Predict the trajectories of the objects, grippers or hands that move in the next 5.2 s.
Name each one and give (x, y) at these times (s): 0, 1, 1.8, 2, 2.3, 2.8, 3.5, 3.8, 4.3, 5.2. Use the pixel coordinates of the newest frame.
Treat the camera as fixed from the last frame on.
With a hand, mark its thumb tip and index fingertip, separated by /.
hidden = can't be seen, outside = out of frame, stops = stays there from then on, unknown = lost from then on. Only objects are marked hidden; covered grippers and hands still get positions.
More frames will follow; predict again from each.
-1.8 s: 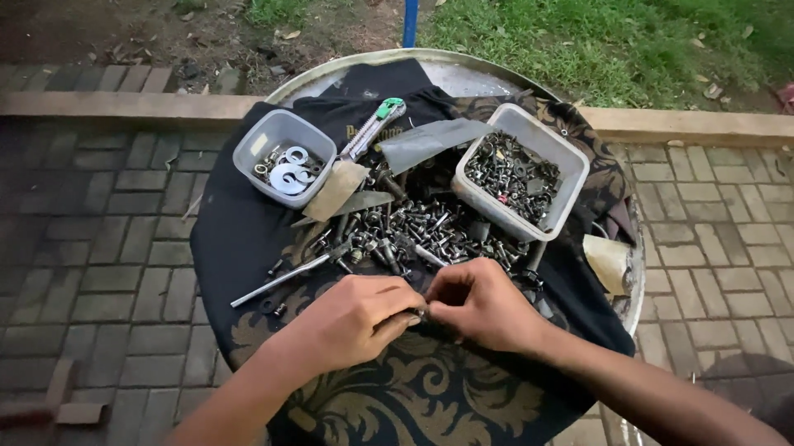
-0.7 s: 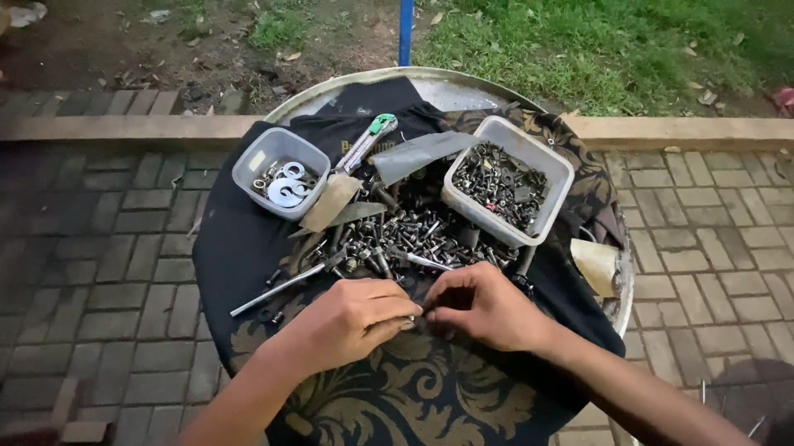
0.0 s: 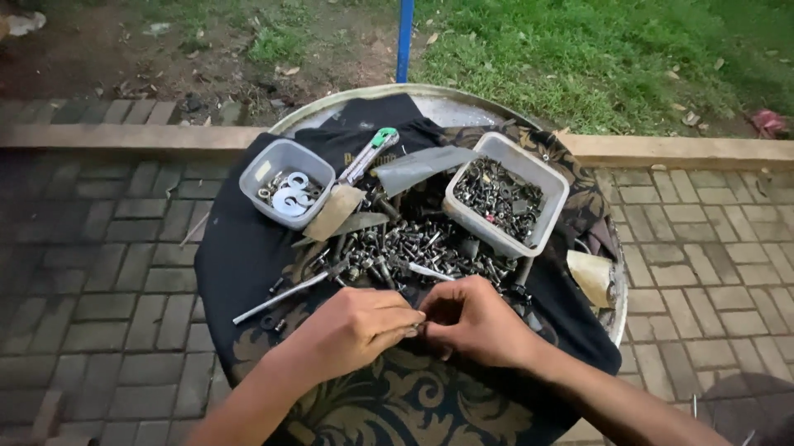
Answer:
left hand: (412, 333)/(424, 317) (409, 332)/(418, 319) (409, 329)/(422, 315) (407, 329)/(421, 315) (409, 328)/(421, 319) (407, 326)/(421, 319) (403, 326)/(423, 322) (408, 329)/(417, 326) (413, 335)/(410, 330) (414, 326)/(398, 321)
right hand: (413, 332)/(417, 333) (418, 333)/(422, 327) (419, 331)/(424, 314) (419, 331)/(424, 312) (419, 319)/(409, 319) (416, 322)/(415, 328) (417, 325)/(422, 331) (419, 331)/(426, 334) (416, 332)/(422, 336) (417, 319)/(415, 315)

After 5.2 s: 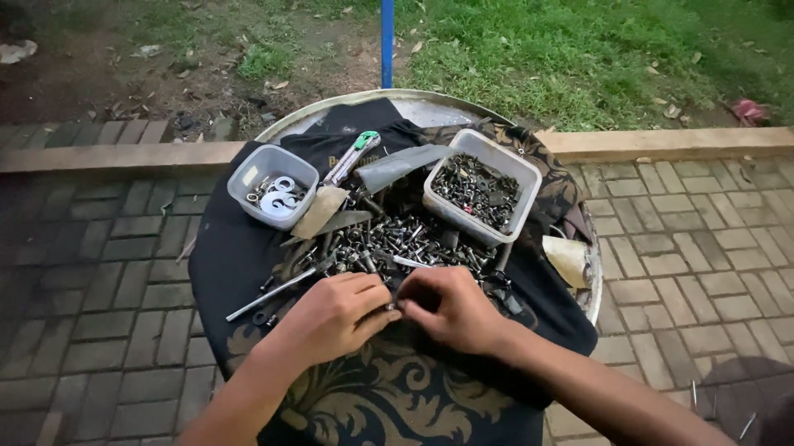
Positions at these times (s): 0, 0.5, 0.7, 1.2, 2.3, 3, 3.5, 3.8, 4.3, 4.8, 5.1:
small dark sandpaper scrap: (399, 304) (410, 307) (416, 305) (410, 310) (410, 311) (412, 315) (413, 308) (411, 307) (412, 301) (413, 310) (412, 314)
left hand: (397, 313)/(382, 310) (398, 316)/(399, 312) (397, 318)/(402, 309) (396, 315)/(405, 307) (395, 317)/(410, 303) (399, 313)/(412, 306) (397, 318)/(414, 292) (400, 318)/(411, 299) (403, 316)/(405, 306) stops
right hand: (400, 307)/(398, 303) (423, 308)/(414, 307) (427, 311)/(423, 313) (420, 310)/(409, 313) (408, 302)/(413, 307) (411, 315)/(416, 311) (417, 312)/(412, 314) (408, 304)/(401, 303) (411, 295)/(418, 302) (412, 305)/(407, 305) (412, 307)/(409, 308)

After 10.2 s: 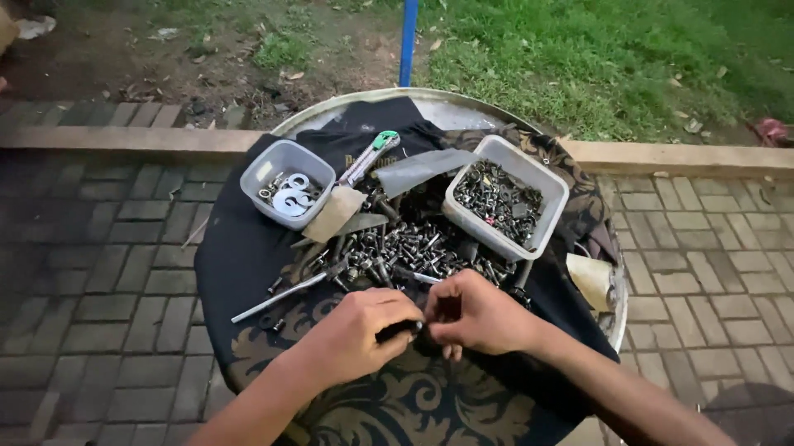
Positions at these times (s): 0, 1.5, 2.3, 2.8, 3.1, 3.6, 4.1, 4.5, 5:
right hand: (427, 337)/(436, 336) (430, 327)/(430, 325) (427, 312)/(428, 321) (422, 314)/(429, 322) (424, 327)/(435, 330) (424, 326)/(435, 330) (425, 324)/(434, 326) (423, 327)/(435, 331) (457, 263)/(456, 251)

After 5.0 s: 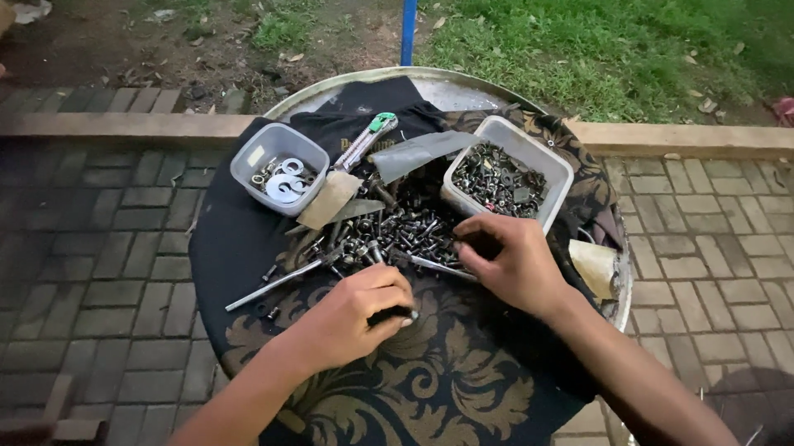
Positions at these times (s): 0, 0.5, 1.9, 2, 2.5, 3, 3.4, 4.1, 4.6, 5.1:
small dark sandpaper scrap: hidden hidden (422, 298) (427, 299) (415, 308) (429, 300) (418, 308) (420, 318) stops
right hand: (454, 248)/(454, 235) (452, 253)/(449, 241) (424, 303)/(421, 298) (430, 301)/(431, 303) (417, 321)/(424, 318) (427, 316)/(440, 302) (419, 318)/(433, 321) (415, 310)/(419, 314) stops

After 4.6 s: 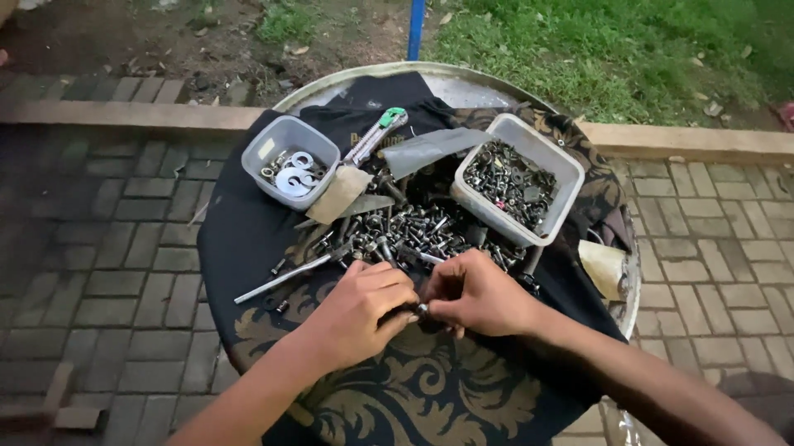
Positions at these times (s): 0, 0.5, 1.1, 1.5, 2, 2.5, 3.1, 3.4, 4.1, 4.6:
left hand: (413, 319)/(412, 308) (410, 316)/(414, 310) (415, 319)/(419, 312) (417, 321)/(410, 312) (415, 323)/(414, 310) (414, 322)/(418, 313) (411, 323)/(422, 315) (414, 326)/(421, 322) (418, 328)/(419, 312) (419, 332)/(420, 319)

